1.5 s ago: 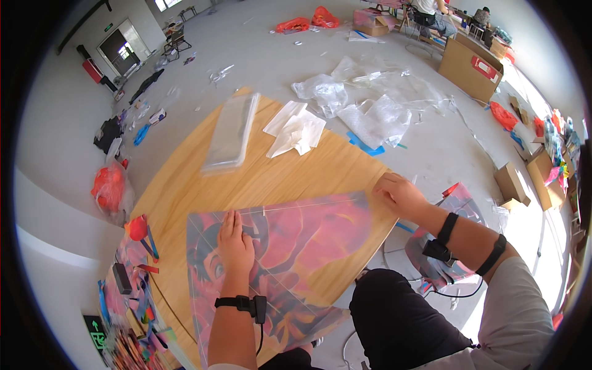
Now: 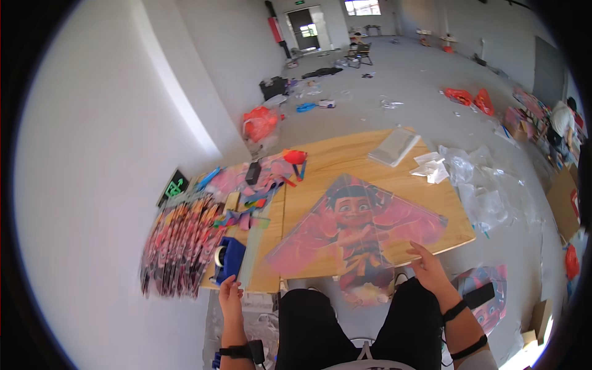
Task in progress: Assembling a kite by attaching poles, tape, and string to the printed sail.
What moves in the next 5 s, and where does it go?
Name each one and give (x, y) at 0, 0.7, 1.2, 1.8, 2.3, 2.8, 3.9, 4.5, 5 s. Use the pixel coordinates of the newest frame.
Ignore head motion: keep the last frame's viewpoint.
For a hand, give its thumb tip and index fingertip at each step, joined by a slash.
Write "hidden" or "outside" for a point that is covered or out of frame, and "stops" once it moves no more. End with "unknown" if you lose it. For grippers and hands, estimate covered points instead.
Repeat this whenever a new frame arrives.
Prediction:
strip of clear tape: hidden hidden hidden (222, 283) (223, 281) (242, 291) (401, 271) (408, 215) (395, 198)
left hand: (239, 284)/(238, 276) (216, 263)/(225, 268) (220, 269)/(221, 272) (223, 286)/(225, 287) (226, 282)/(226, 283) (240, 297)/(241, 294) (397, 276)/(392, 270) (403, 225)/(401, 220) (393, 209)/(381, 201)
right hand: (416, 263)/(415, 242) (408, 294)/(403, 290) (407, 294)/(403, 290) (406, 296)/(401, 292) (405, 295)/(399, 291) (400, 298)/(397, 294) (416, 274)/(417, 270) (417, 209)/(420, 193) (403, 199)/(407, 187)

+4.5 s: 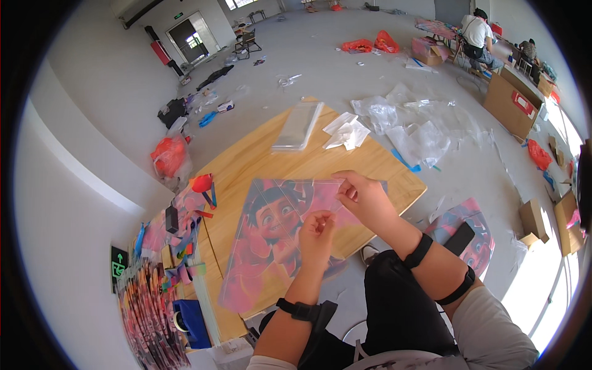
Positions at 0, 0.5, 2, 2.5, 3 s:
strip of clear tape: (334, 205) (318, 185) (317, 188) hidden hidden
left hand: (335, 217)/(331, 212) (321, 198)/(305, 193) (317, 198)/(303, 198) (313, 201)/(316, 188) (304, 195)/(311, 185)
right hand: (342, 196)/(337, 177) (326, 183)/(326, 168) (321, 186)/(326, 174) (336, 174)/(335, 171) (338, 231)/(335, 225)

